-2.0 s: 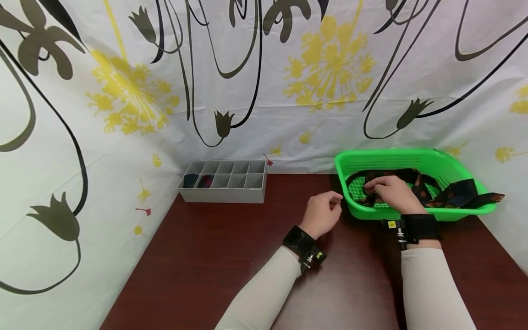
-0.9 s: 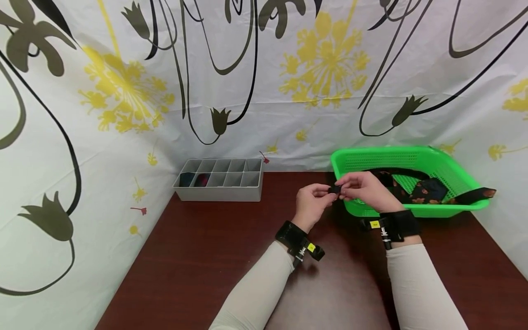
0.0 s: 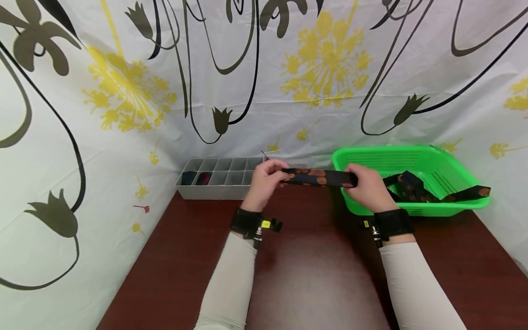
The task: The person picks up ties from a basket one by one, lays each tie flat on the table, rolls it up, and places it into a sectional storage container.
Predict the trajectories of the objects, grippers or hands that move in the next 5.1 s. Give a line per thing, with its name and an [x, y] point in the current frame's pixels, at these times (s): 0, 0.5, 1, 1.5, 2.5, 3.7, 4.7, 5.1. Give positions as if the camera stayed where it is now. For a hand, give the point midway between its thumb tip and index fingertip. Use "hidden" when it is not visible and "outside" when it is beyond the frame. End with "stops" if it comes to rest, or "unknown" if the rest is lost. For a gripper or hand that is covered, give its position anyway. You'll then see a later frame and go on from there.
dark tie with orange flowers: [338, 179] [325, 178] [317, 167] [311, 171] [258, 239] [264, 238] [269, 227] [269, 227]
left hand: [292, 172] [256, 175] [234, 165] [201, 166] [170, 215] stops
right hand: [350, 184] [357, 180] [392, 162] [423, 163] [339, 246] [349, 247] [345, 224] [344, 231]

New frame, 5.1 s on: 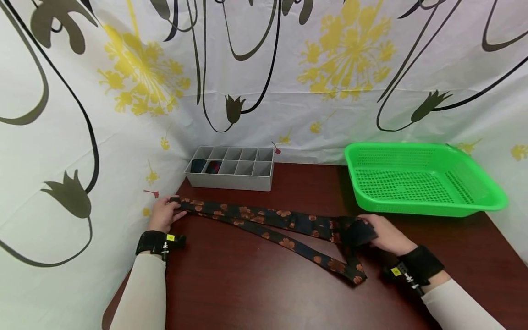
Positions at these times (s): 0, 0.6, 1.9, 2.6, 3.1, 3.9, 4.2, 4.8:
dark tie with orange flowers: [279, 220] [277, 221] [278, 218] [281, 228] [283, 223] [280, 254] [274, 260] [284, 226]
left hand: [179, 199] [181, 201] [190, 200] [195, 200] [196, 202] [186, 198] [184, 198] [191, 196]
right hand: [356, 227] [326, 258] [349, 230] [356, 243] [358, 241] [343, 284] [336, 286] [368, 245]

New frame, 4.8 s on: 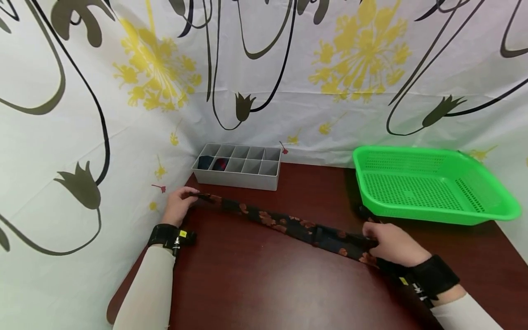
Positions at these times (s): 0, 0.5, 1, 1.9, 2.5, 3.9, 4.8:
dark tie with orange flowers: [290, 226] [294, 226] [296, 228] [309, 226] [308, 226] [307, 224] [304, 224]
right hand: [375, 249] [399, 251] [393, 252] [410, 243] [415, 246] [416, 250] [406, 242]

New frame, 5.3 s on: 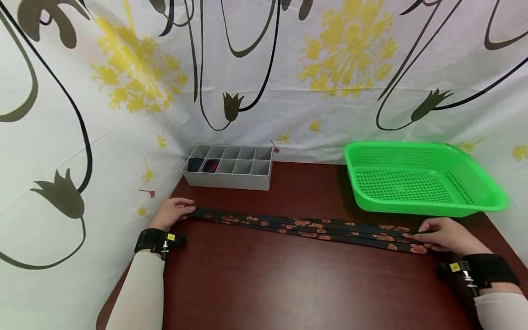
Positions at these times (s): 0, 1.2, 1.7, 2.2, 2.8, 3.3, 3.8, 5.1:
dark tie with orange flowers: [309, 228] [328, 227] [329, 226] [332, 227] [333, 225] [338, 225] [339, 225] [343, 227]
left hand: [196, 206] [210, 205] [213, 202] [218, 210] [214, 208] [215, 202] [227, 214] [234, 210]
right hand: [421, 240] [453, 230] [380, 241] unknown

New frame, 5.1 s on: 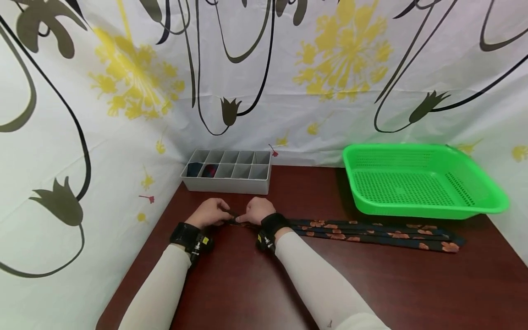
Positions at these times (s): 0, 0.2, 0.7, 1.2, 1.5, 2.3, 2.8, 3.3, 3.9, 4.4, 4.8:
left hand: [233, 214] [234, 212] [237, 213] [246, 220] [243, 216] [238, 209] [248, 216] [244, 211] [253, 212] stops
right hand: [247, 220] [248, 220] [249, 221] [253, 219] [255, 222] [258, 221] [258, 219] [258, 221] [263, 218] stops

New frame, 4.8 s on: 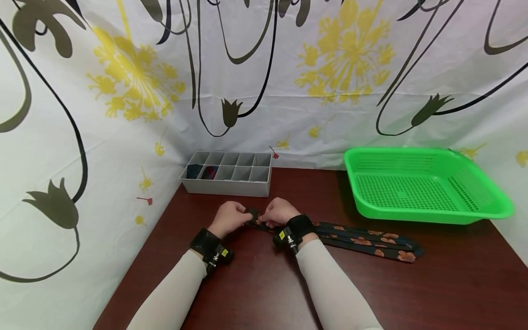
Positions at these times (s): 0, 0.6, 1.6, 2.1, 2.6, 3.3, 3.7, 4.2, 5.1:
dark tie with orange flowers: [337, 236] [329, 240] [339, 239] [335, 236] [273, 222] [285, 223] [291, 223] stops
left hand: [251, 216] [248, 216] [264, 225] [267, 224] [272, 225] [286, 227] [290, 228] [290, 230] [289, 233]
right hand: [265, 223] [265, 225] [275, 226] [275, 229] [282, 231] [293, 230] [296, 230] stops

